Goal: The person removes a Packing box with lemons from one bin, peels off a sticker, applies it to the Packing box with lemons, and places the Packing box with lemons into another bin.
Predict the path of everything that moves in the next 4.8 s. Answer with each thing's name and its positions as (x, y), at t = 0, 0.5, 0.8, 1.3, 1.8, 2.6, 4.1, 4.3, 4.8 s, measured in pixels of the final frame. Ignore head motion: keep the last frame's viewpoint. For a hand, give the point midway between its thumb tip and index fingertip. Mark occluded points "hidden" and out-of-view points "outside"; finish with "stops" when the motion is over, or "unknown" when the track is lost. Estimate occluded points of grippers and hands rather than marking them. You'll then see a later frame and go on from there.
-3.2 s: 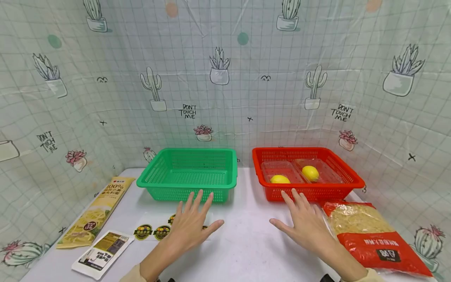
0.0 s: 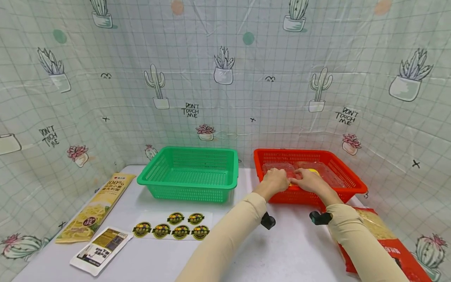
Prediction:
clear plastic box with a lemon: (282, 168) (281, 169) (282, 168) (286, 171) (286, 169) (286, 165) (269, 177) (267, 182) (261, 192)
left hand: (287, 180) (288, 180) (287, 181) (288, 179) (284, 168) (275, 158) (251, 168) (249, 174) (243, 189)
right hand: (292, 175) (292, 176) (292, 176) (294, 173) (297, 166) (298, 158) (287, 155) (284, 157) (275, 167)

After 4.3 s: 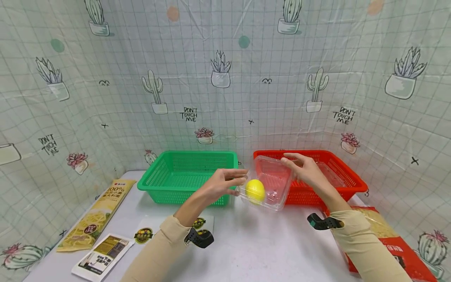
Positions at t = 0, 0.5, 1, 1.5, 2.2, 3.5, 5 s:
clear plastic box with a lemon: (266, 183) (261, 194) (254, 198) (249, 200) (248, 213) (245, 229) (245, 229)
left hand: (248, 175) (243, 191) (232, 192) (224, 192) (221, 196) (224, 207) (227, 210)
right hand: (283, 158) (274, 168) (269, 176) (270, 184) (270, 198) (270, 218) (263, 215)

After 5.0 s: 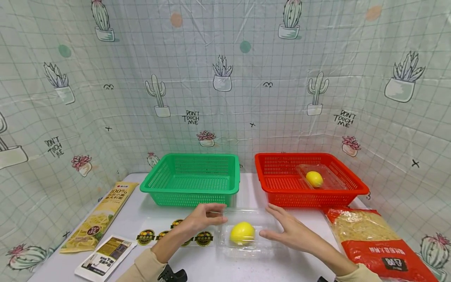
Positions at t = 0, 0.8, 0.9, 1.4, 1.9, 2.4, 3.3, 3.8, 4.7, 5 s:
round black and gold sticker: hidden hidden hidden (180, 225) (180, 225) (180, 226) (181, 226) (179, 225) (186, 213) (193, 208)
left hand: (229, 211) (211, 209) (204, 209) (185, 218) (182, 224) (181, 225) (182, 226) (179, 221) (186, 210) (192, 205)

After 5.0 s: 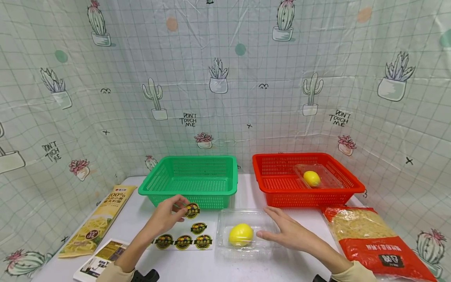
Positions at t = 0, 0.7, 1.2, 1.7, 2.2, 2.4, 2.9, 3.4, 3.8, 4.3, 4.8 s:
round black and gold sticker: (192, 210) (210, 207) (227, 209) (235, 210) (238, 213) (238, 214) (241, 216) (245, 219) stops
left hand: (191, 207) (210, 203) (227, 205) (234, 207) (237, 209) (239, 210) (242, 212) (242, 216) (242, 217) stops
right hand: (261, 218) (260, 217) (253, 216) (245, 212) (245, 214) (245, 214) (248, 215) (250, 215) stops

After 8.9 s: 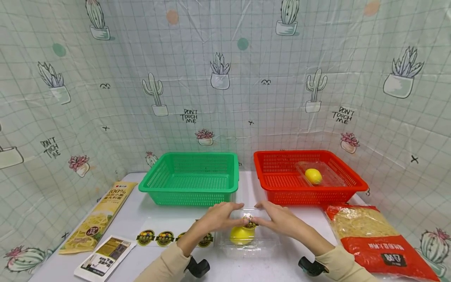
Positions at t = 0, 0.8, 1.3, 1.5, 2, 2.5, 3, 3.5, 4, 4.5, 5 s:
clear plastic box with a lemon: (247, 231) (247, 231) (247, 231) (247, 231) (247, 231) (247, 233) (247, 235) (247, 233) (247, 229) (243, 207) (235, 193)
round black and gold sticker: (249, 222) (248, 222) (248, 222) (249, 222) (249, 222) (248, 223) (248, 224) (248, 223) (248, 220) (242, 200) (233, 183)
left hand: (248, 212) (246, 211) (249, 213) (249, 211) (240, 211) (234, 211) (230, 213) (230, 213) (227, 207) (219, 191) (211, 181)
right hand: (255, 213) (255, 213) (253, 215) (253, 215) (259, 216) (267, 225) (270, 229) (271, 229) (271, 224) (267, 205) (264, 187)

